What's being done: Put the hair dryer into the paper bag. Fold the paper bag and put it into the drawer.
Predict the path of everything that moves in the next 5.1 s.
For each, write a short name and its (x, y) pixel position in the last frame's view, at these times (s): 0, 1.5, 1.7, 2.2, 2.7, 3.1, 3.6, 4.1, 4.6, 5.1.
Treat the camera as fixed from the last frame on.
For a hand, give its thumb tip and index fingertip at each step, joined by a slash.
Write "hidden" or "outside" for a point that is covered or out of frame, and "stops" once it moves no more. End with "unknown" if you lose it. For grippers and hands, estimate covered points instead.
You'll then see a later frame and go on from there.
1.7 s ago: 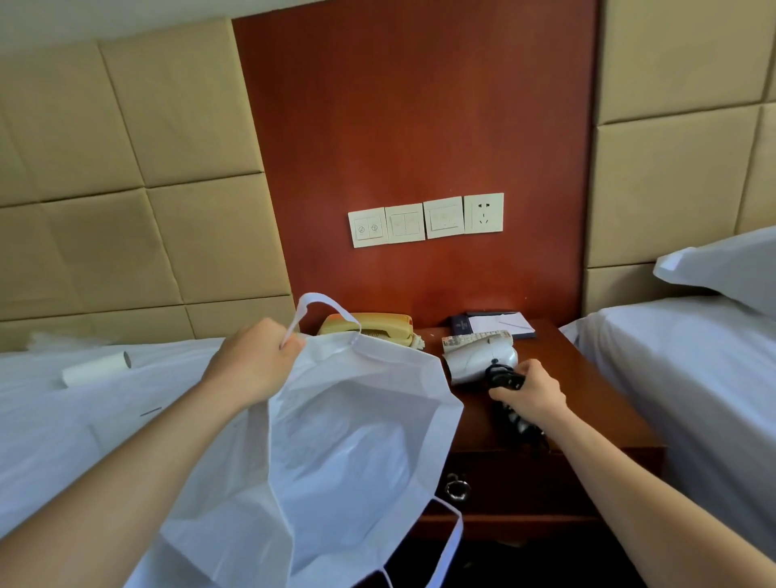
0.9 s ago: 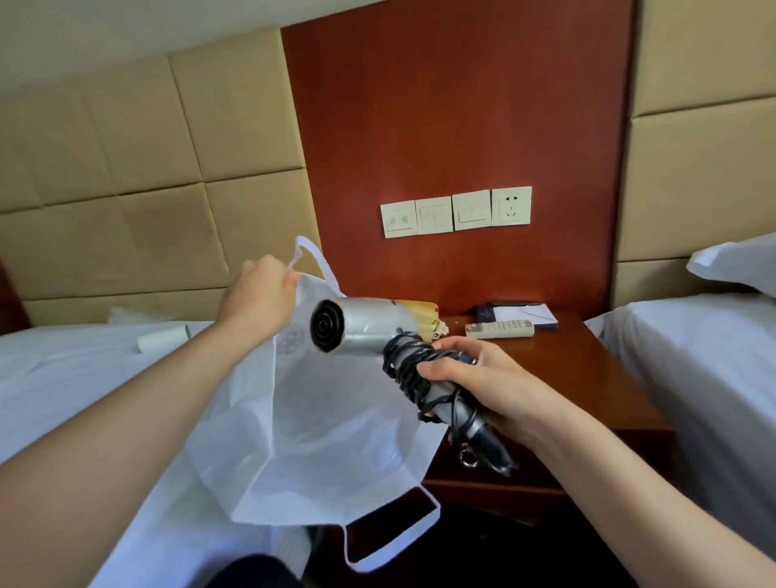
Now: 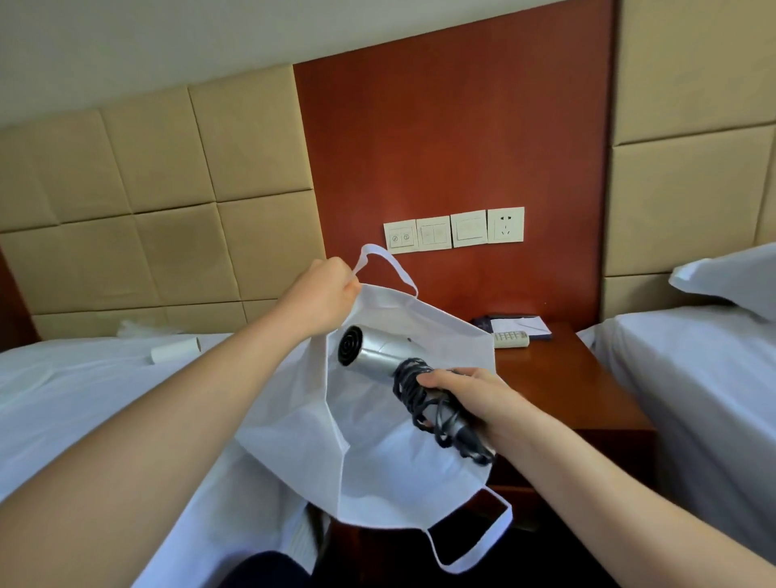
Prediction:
silver hair dryer with wrapped black cord: (410, 378) (422, 367) (412, 368) hidden hidden hidden hidden hidden hidden hidden
white paper bag with gold logo: (370, 418) (394, 411) (404, 429) (420, 513) (442, 485) (442, 478) (443, 482) (431, 488) (423, 483) (421, 491)
left hand: (346, 277)/(332, 295) (360, 266)/(329, 286) (370, 280)/(332, 300) (386, 416)/(385, 410) (359, 442)/(349, 441) (359, 474)/(352, 501) (344, 505)/(352, 511) (299, 522)/(295, 536) (300, 512)/(280, 489) (283, 556)/(268, 493)
right hand: (413, 384)/(417, 388) (402, 389)/(399, 385) (395, 409)/(400, 424) (435, 462)/(414, 462) (503, 435)/(494, 439) (520, 455)/(538, 449) (539, 456)/(538, 467) (548, 484)/(539, 483) (543, 481)/(535, 493) (551, 535)/(564, 454)

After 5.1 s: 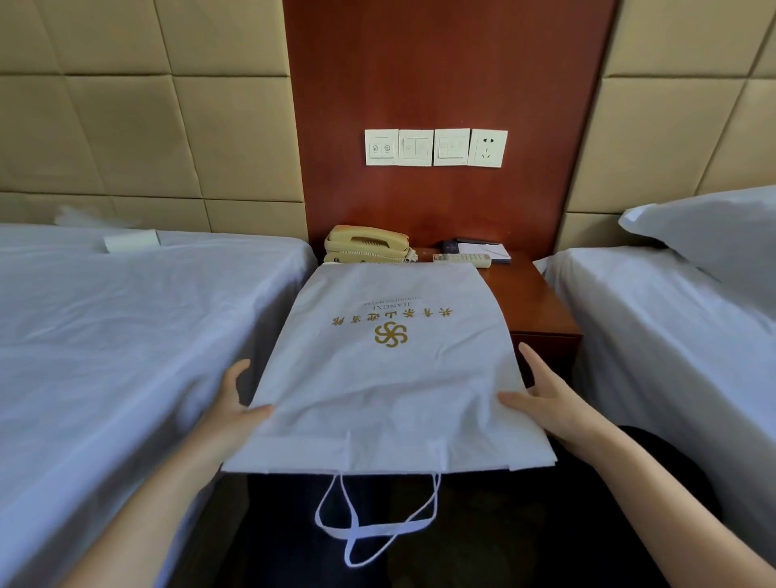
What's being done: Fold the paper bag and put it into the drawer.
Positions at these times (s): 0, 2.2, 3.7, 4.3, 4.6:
white paper bag with gold logo: (392, 364) (397, 295) (399, 295) (404, 289) (425, 282)
left hand: (268, 409)/(252, 362) (312, 287)/(305, 289) (380, 277)/(370, 260) (388, 282)/(371, 256) (413, 275)/(395, 251)
right hand: (494, 395)/(512, 341) (472, 287)/(477, 302) (463, 277)/(453, 255) (427, 280)/(439, 260) (450, 272)/(463, 257)

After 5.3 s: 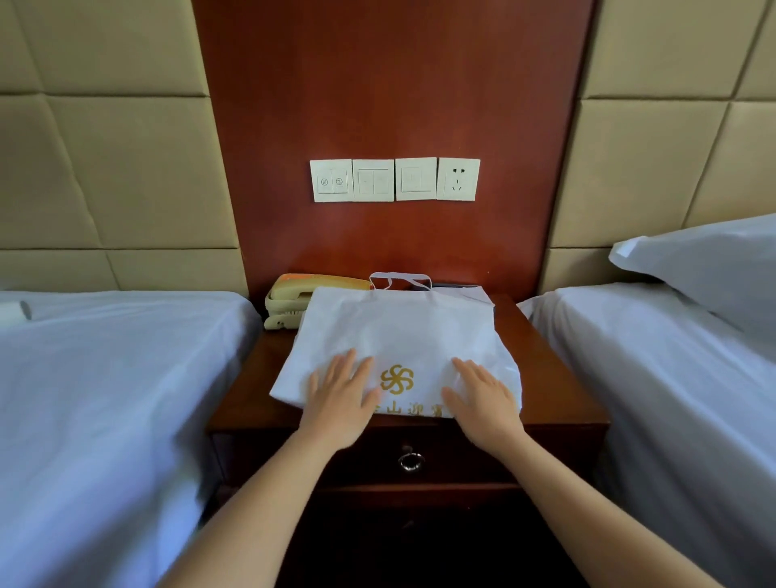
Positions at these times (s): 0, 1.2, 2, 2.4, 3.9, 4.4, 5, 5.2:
white paper bag with gold logo: (400, 349) (400, 359) (400, 359) (400, 359) (416, 377) (437, 544) (439, 572) (438, 576)
wooden drawer with ring pull: (410, 455) (411, 517) outside outside stops
left hand: (376, 382)/(370, 351) (371, 496)/(357, 457) outside (385, 450)/(367, 471) (318, 328)/(315, 338) (284, 479)/(290, 493) (302, 573)/(301, 587) (295, 574)/(306, 577)
right hand: (446, 385)/(453, 357) (430, 510)/(425, 550) outside (456, 434)/(474, 472) (496, 335)/(499, 339) (549, 472)/(549, 482) (539, 532)/(547, 529) (538, 534)/(544, 531)

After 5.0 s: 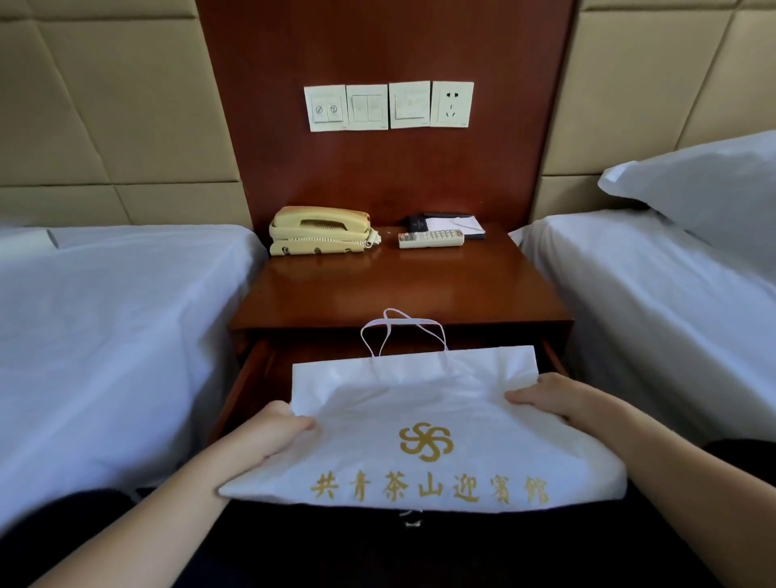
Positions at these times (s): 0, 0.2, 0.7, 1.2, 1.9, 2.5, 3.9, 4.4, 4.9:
white paper bag with gold logo: (422, 428) (421, 431) (413, 394) (416, 399) (417, 399) (409, 401) (407, 389) (408, 368) (405, 354)
wooden drawer with ring pull: (412, 519) (412, 519) (412, 519) (412, 519) (412, 519) (412, 519) (412, 519) (407, 421) (404, 399)
left hand: (312, 426)/(313, 432) (308, 427)/(316, 428) (319, 349)/(313, 359) (326, 359)/(295, 368) (424, 392)/(405, 337) (427, 374)/(394, 357) (391, 427)/(379, 352) (334, 380)/(355, 352) (399, 395)/(381, 373)
right hand: (503, 398)/(512, 399) (502, 399)/(509, 400) (490, 360)/(508, 373) (501, 353)/(516, 372) (436, 367)/(430, 325) (421, 351)/(424, 331) (442, 432)/(416, 352) (444, 381)/(431, 350) (432, 396)/(425, 353)

